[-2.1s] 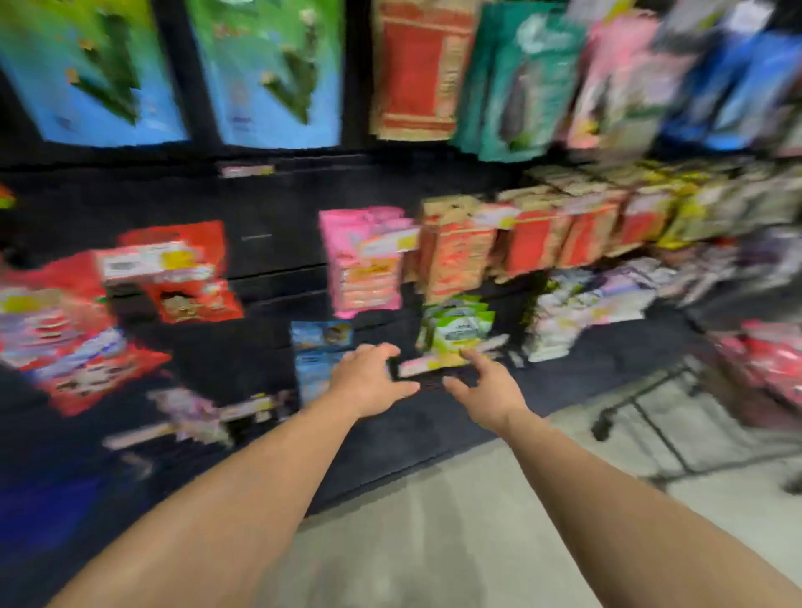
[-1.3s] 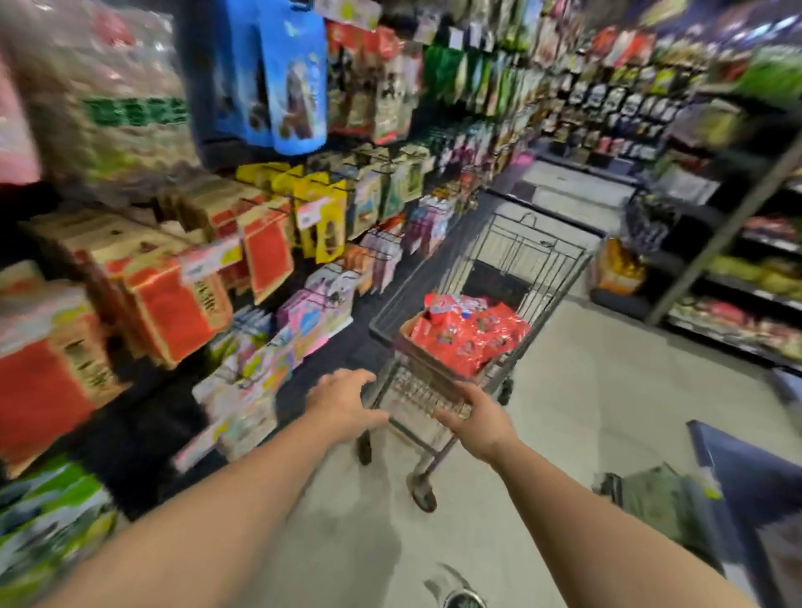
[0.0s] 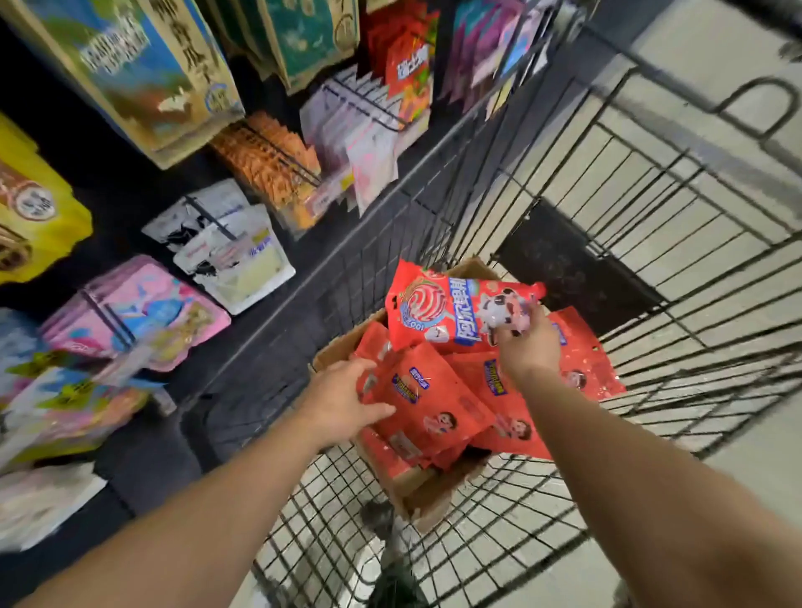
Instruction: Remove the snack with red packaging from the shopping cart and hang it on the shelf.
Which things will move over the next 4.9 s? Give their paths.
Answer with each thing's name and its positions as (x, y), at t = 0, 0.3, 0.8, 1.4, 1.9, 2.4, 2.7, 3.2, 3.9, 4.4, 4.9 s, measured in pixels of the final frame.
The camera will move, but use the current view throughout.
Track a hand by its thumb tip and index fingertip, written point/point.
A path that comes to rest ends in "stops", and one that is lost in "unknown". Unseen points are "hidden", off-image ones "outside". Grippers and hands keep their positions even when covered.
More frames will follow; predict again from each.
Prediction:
red lollipop candy bag with cow: (461, 310) (459, 310) (464, 306) (427, 279) (322, 380) hidden hidden hidden hidden hidden hidden
left hand: (393, 409)/(373, 363) (400, 398)/(378, 362) (431, 352)/(411, 344) (436, 294)/(438, 295) (311, 399)/(290, 367) unknown
right hand: (497, 324)/(523, 307) (486, 316)/(543, 320) (495, 314)/(507, 321) (490, 345)/(490, 339) (340, 403)/(341, 354) unknown

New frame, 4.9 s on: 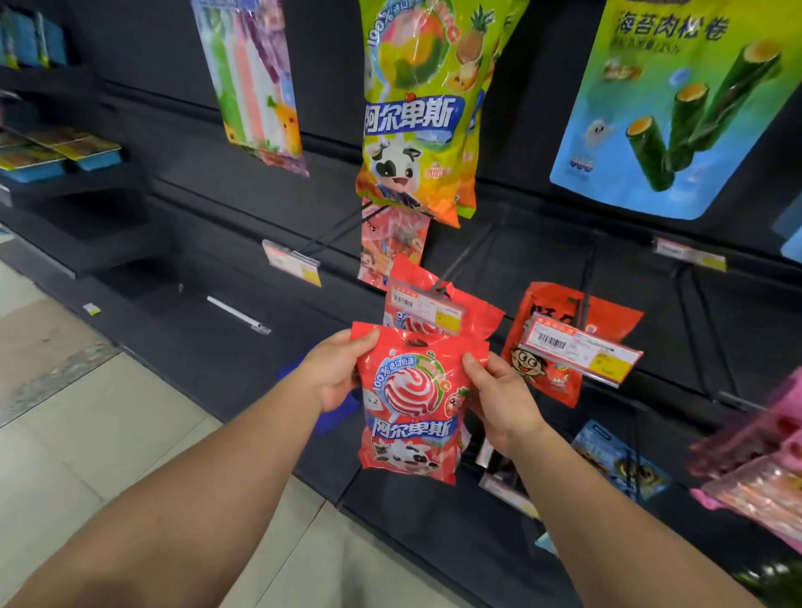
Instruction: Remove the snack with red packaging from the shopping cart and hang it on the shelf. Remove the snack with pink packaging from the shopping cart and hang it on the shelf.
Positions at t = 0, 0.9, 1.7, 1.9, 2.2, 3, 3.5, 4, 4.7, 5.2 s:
red lollipop candy bag with cow: (416, 404) (412, 363) (416, 365) (418, 369) (429, 350) (427, 369) stops
left hand: (380, 334)/(385, 336) (392, 283)/(404, 288) (402, 282)/(414, 290) (407, 284)/(414, 293) (396, 298)/(396, 293) outside unknown
right hand: (461, 354)/(448, 353) (472, 322)/(459, 321) (480, 320)/(469, 320) (482, 317)/(474, 320) (486, 328)/(497, 326) outside unknown

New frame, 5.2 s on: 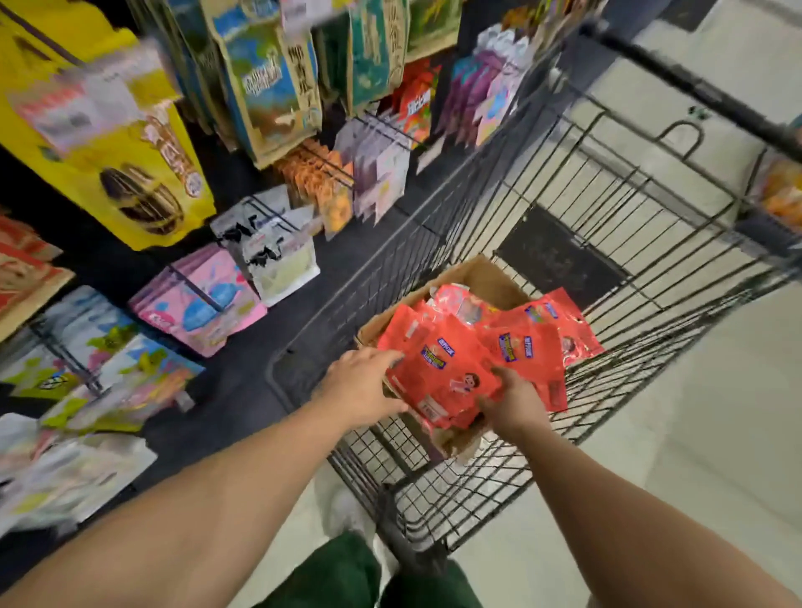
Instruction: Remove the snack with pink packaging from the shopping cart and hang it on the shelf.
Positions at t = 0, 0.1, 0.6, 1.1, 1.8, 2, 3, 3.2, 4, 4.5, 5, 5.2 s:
pink candy packet with cartoon girl: (444, 369) (444, 369) (437, 364) (388, 340) (388, 335) (381, 329) outside hidden hidden hidden hidden hidden
pink candy packet with cartoon girl: hidden hidden hidden (455, 349) (438, 364) (450, 351) outside hidden hidden hidden hidden hidden
left hand: (410, 403)/(401, 346) (415, 404)/(403, 349) (451, 413)/(424, 357) (397, 341)/(391, 338) (388, 336)/(382, 334) (377, 329)/(373, 326) unknown
right hand: (473, 400)/(488, 364) (476, 390)/(491, 361) (462, 364)/(462, 367) (481, 387)/(484, 382) (468, 364)/(463, 366) (467, 338)/(463, 325) outside unknown

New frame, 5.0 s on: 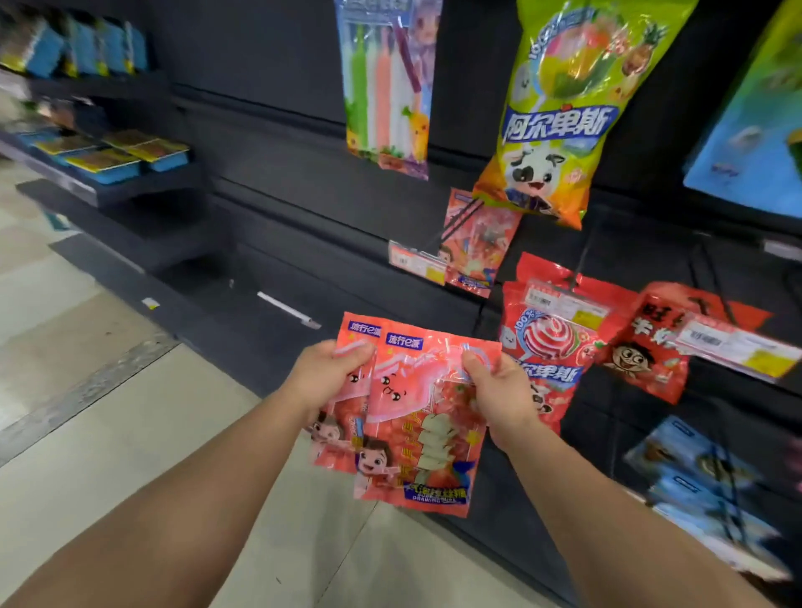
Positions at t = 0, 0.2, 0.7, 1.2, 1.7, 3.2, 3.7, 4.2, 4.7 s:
pink candy packet with cartoon girl: (348, 395) (370, 375) (345, 354) (335, 307) (348, 311) (345, 304) (334, 303) (391, 298) (412, 297)
pink candy packet with cartoon girl: (426, 417) (441, 403) (416, 363) (410, 314) (416, 306) (424, 306) (431, 274) (448, 245) (448, 245)
left hand: (374, 344)/(374, 352) (403, 336)/(394, 329) (350, 304)/(349, 318) (340, 260)/(336, 274) (356, 267)/(353, 278) (350, 260)/(349, 267) (334, 263)/(338, 269) (390, 263)/(397, 268) (402, 260)/(406, 261)
right hand: (466, 350)/(463, 355) (481, 338)/(479, 345) (440, 312)/(437, 315) (437, 289)/(432, 284) (448, 278)/(442, 274) (456, 264)/(450, 266) (460, 278)/(474, 283) (433, 293)/(429, 286) (456, 277)/(448, 282)

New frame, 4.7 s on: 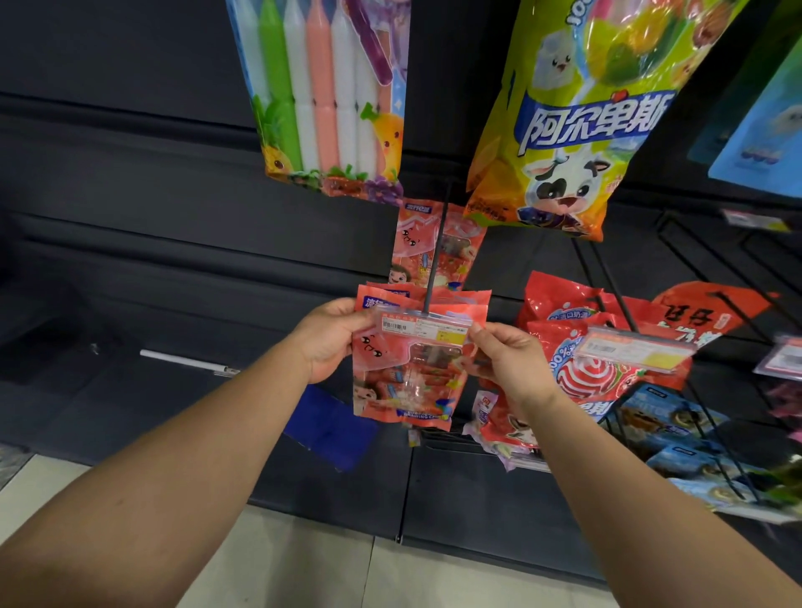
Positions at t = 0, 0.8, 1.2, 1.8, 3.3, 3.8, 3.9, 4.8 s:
pink candy packet with cartoon girl: (409, 361) (426, 330) (420, 318) stops
left hand: (383, 315)/(387, 313) (389, 288)/(391, 276) (376, 352)/(374, 339) outside/(759, 590) outside outside outside outside
right hand: (468, 327)/(461, 337) (476, 291)/(468, 291) (472, 360)/(495, 349) outside outside outside outside outside

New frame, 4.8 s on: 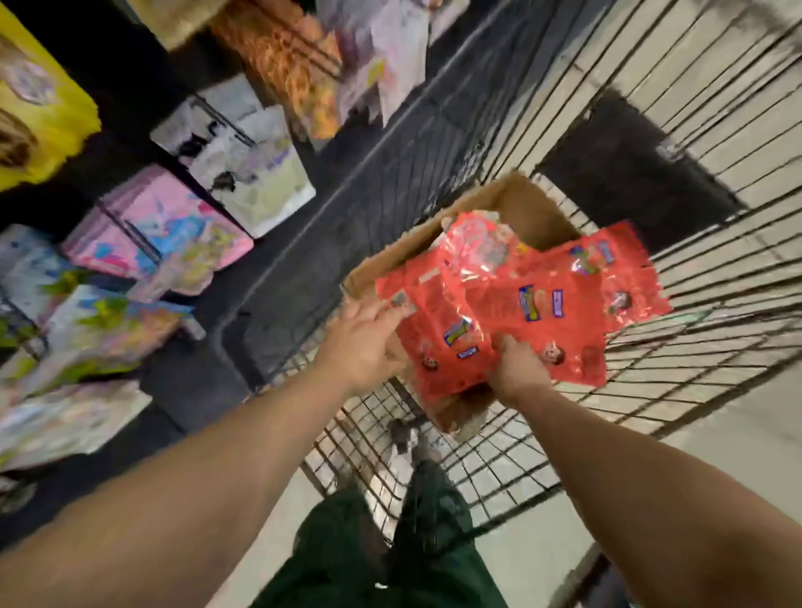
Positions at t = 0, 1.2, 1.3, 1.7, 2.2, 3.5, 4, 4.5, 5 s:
pink candy packet with cartoon girl: (541, 323) (459, 326) (464, 320) (436, 286) (407, 258) hidden hidden hidden hidden
pink candy packet with cartoon girl: (439, 341) (439, 341) (439, 341) (462, 339) (471, 308) outside hidden outside outside
left hand: (406, 359)/(409, 296) (425, 343)/(444, 293) (427, 321)/(440, 295) (426, 293)/(425, 285) (399, 256)/(394, 259) unknown
right hand: (492, 365)/(495, 351) (498, 309)/(492, 303) (516, 305)/(505, 310) (516, 336)/(534, 326) (496, 291)/(494, 290) unknown

